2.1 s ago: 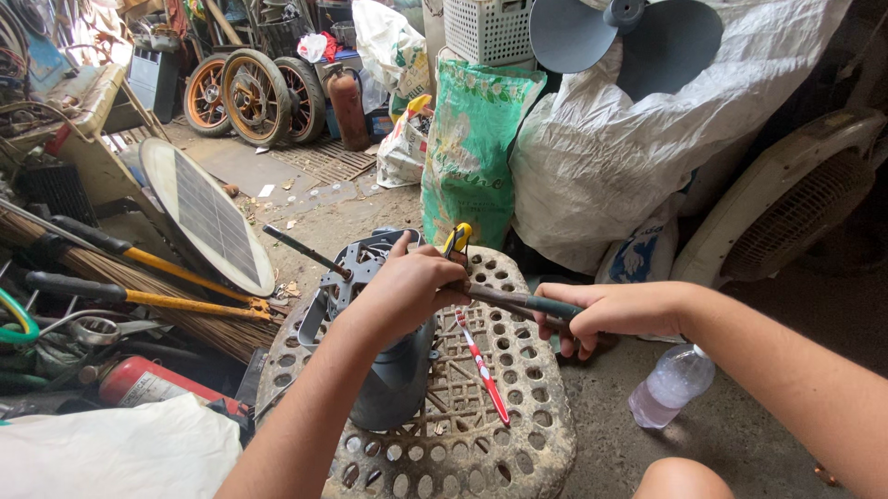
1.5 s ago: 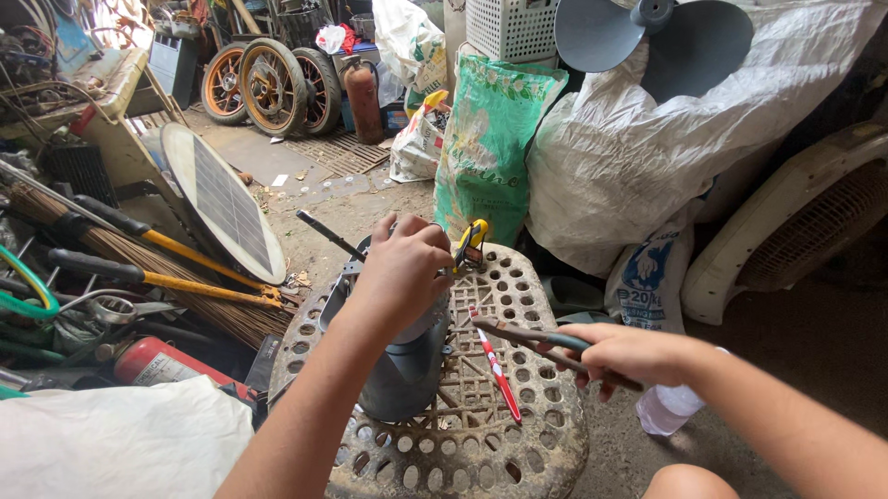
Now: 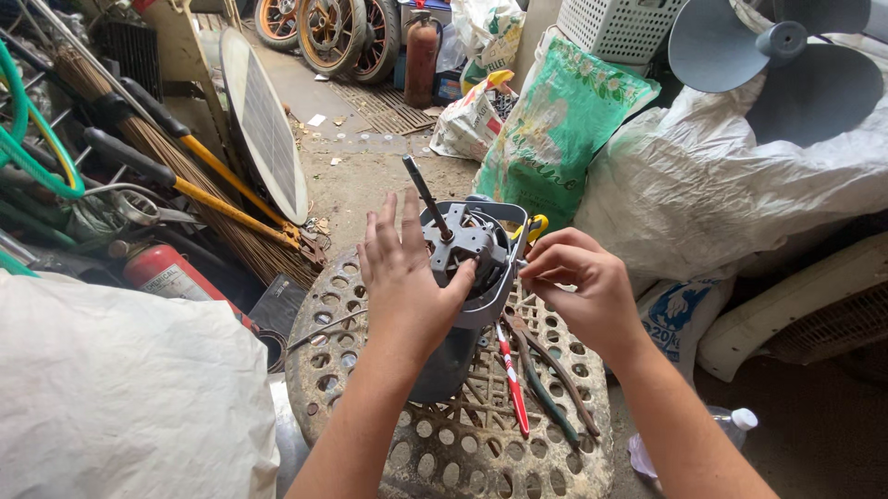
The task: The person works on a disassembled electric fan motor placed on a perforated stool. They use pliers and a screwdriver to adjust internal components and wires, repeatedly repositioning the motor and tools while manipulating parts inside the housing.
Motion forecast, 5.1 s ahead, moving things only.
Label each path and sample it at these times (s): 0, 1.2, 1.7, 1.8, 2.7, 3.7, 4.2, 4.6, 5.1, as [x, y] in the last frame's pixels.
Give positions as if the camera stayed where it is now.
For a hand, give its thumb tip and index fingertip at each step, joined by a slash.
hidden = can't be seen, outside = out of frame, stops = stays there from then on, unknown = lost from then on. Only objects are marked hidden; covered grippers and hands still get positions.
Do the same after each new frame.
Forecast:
gray fan motor assembly: [458, 284] [456, 281] [456, 283] [458, 282] [452, 294] [439, 272] [436, 286] [444, 287] [436, 329]
small silver bolt: [523, 263] [550, 311] [551, 315] [551, 315] hidden [559, 324] stops
left hand: [469, 266]/[408, 191] [459, 264]/[434, 220] [458, 265]/[433, 220] [459, 265]/[433, 219] [412, 269]/[399, 256] [402, 273]/[413, 222] [381, 284]/[399, 233] [395, 252]/[408, 217] [409, 337]/[426, 289]
right hand: [527, 283]/[524, 274] [543, 322]/[542, 308] [557, 323]/[551, 312] [554, 325]/[550, 318] [493, 244]/[513, 189] [493, 314]/[482, 288] [486, 337]/[478, 311] [529, 311]/[527, 278] [508, 373]/[523, 332]

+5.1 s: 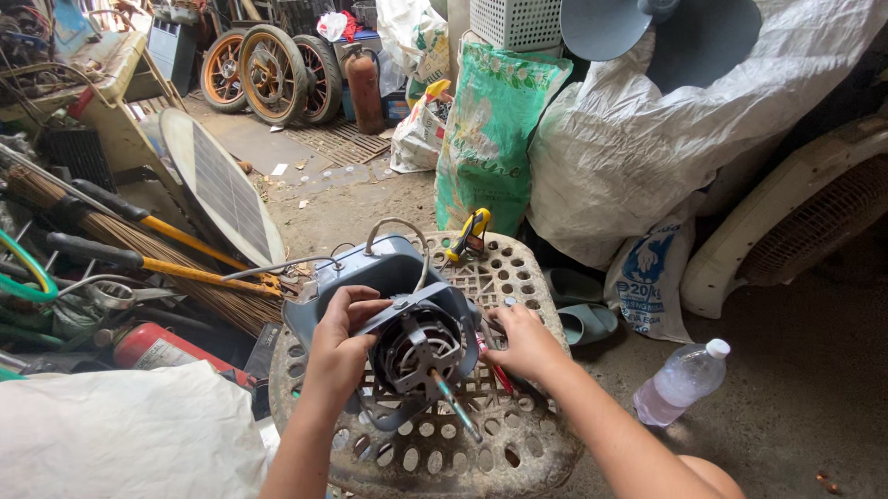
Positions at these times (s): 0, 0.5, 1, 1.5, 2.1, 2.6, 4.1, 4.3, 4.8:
rusty green-handled pliers: [494, 340] [505, 339] [502, 270] [495, 320] [468, 402] [386, 294] [366, 262] [365, 260] [376, 254]
left hand: [371, 342]/[377, 296] [366, 354]/[379, 316] [380, 340]/[375, 316] [373, 303]/[355, 250] [396, 309]/[402, 310] [359, 277]/[386, 284] [384, 234]/[411, 240] [384, 233]/[410, 235] [389, 239]/[413, 246]
right hand: [481, 356]/[488, 314] [508, 372]/[521, 317] [535, 265]/[551, 254] [534, 318]/[536, 308] [513, 356]/[530, 297] [428, 240]/[419, 271] [372, 174]/[359, 156] [362, 200]/[356, 150] [375, 185]/[351, 157]

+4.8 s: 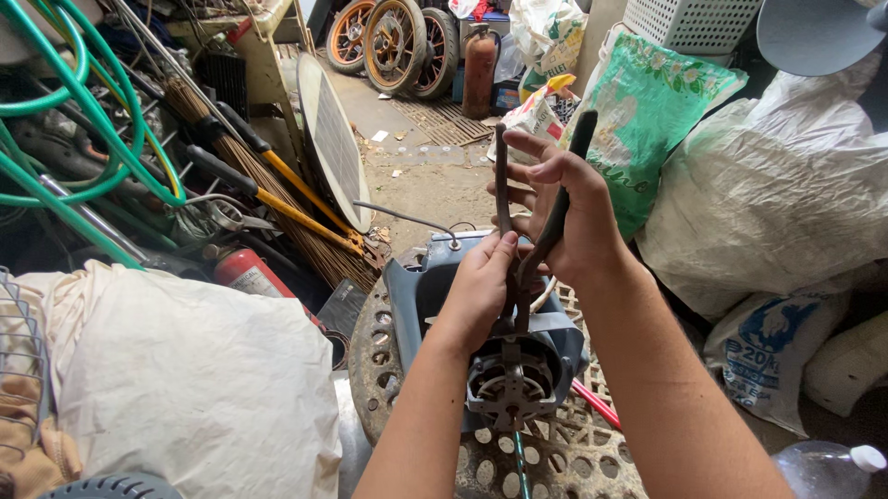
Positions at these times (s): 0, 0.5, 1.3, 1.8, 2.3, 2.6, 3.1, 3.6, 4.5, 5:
rusty green-handled pliers: [524, 249] [524, 248] [526, 249] [513, 249] [540, 232] [532, 251] [511, 243] [509, 230] [506, 239] [523, 236]
left hand: [509, 235]/[532, 249] [504, 238]/[527, 230] [464, 222]/[535, 261] [541, 267]/[533, 287] [556, 258]/[542, 214] [529, 236]/[512, 211] [523, 243]/[527, 277] [536, 252]/[532, 264] [524, 253]/[522, 272] [523, 266]/[520, 240]
right hand: [540, 171]/[504, 136] [544, 193]/[502, 133] [591, 192]/[477, 160] [533, 163]/[609, 97] [552, 186]/[559, 105] [586, 197]/[498, 110] [560, 172]/[471, 145] [509, 192]/[584, 72] [546, 137]/[536, 98] [550, 173]/[505, 135]

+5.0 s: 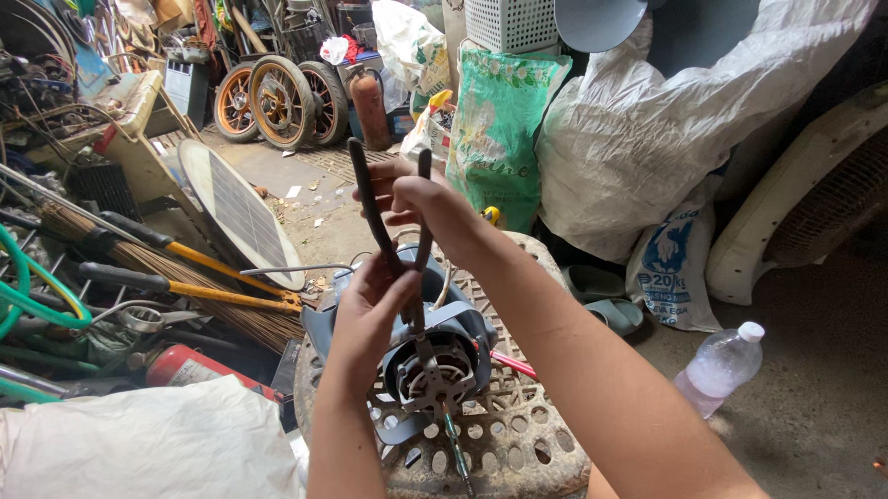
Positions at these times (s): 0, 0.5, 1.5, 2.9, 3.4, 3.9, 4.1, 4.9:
gray fan motor assembly: [416, 349] [416, 349] [416, 349] [416, 349] [406, 333] stops
rusty green-handled pliers: [402, 249] [391, 259] [384, 262] [375, 268] [524, 177] [510, 237] [489, 256] [502, 278]
left hand: [411, 274]/[407, 252] [423, 274]/[428, 290] [429, 283]/[416, 258] [424, 295]/[422, 290] [427, 321]/[422, 302] [439, 311]/[408, 321] stops
right hand: [395, 194]/[359, 171] [386, 163]/[363, 159] [409, 202]/[310, 197] [347, 181]/[390, 134] [554, 59]/[526, 100] [539, 185]/[516, 198] [490, 243]/[477, 250] [527, 270]/[530, 266]

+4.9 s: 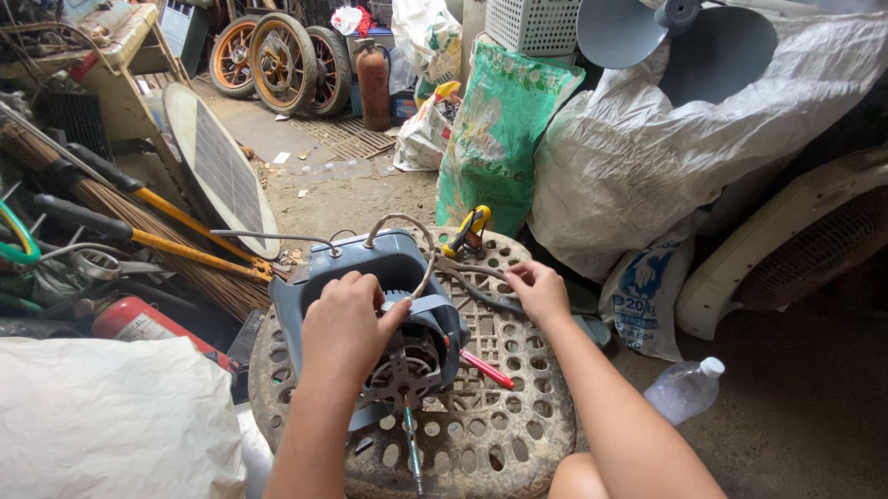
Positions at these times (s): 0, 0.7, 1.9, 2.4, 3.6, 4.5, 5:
rusty green-handled pliers: [483, 281] [484, 301] stops
small silver bolt: hidden [385, 310] [388, 301] [476, 265] [524, 274] stops
left hand: [408, 305]/[377, 310] [346, 265]/[324, 253] [360, 263]/[331, 251] [359, 266]/[334, 258] [355, 263]/[333, 258] [322, 267]/[316, 263] [368, 353]/[350, 321]
right hand: [508, 277]/[511, 273] [374, 313]/[387, 304] [381, 306]/[393, 292] [483, 256]/[481, 240] [524, 272]/[524, 262] [512, 252]/[516, 229] [391, 357]/[417, 291]

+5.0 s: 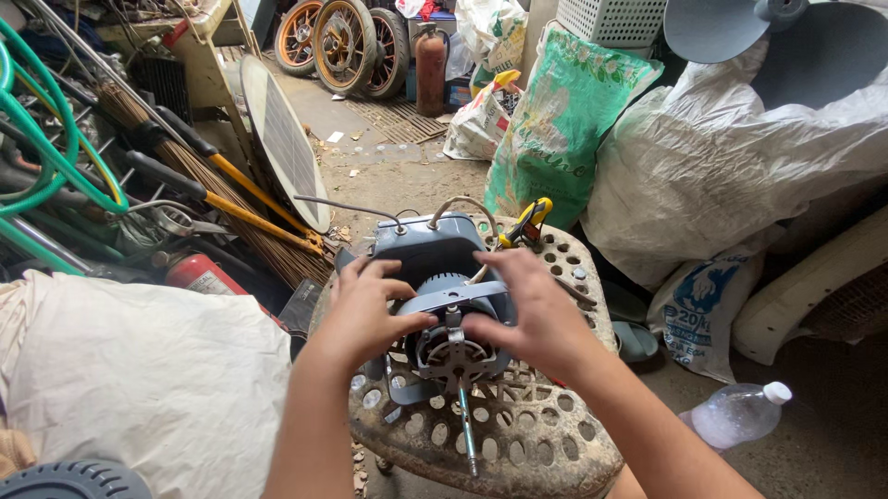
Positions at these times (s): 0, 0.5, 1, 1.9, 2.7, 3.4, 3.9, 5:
gray fan motor assembly: [437, 312] [455, 306] [464, 308] [465, 304] [451, 291] [443, 292] [447, 274] [431, 299]
left hand: [432, 327]/[414, 294] [453, 287]/[419, 293] [464, 278]/[445, 302] [490, 290]/[461, 310] [494, 316]/[444, 254] [500, 312]/[430, 260] [444, 259]/[426, 254] [372, 234]/[432, 248]
right hand: [459, 332]/[488, 271] [501, 381]/[506, 395] [483, 398]/[487, 408] [506, 401]/[511, 409] [506, 400]/[510, 400] [500, 373]/[500, 391] [556, 284]/[534, 292] [506, 264]/[486, 295]

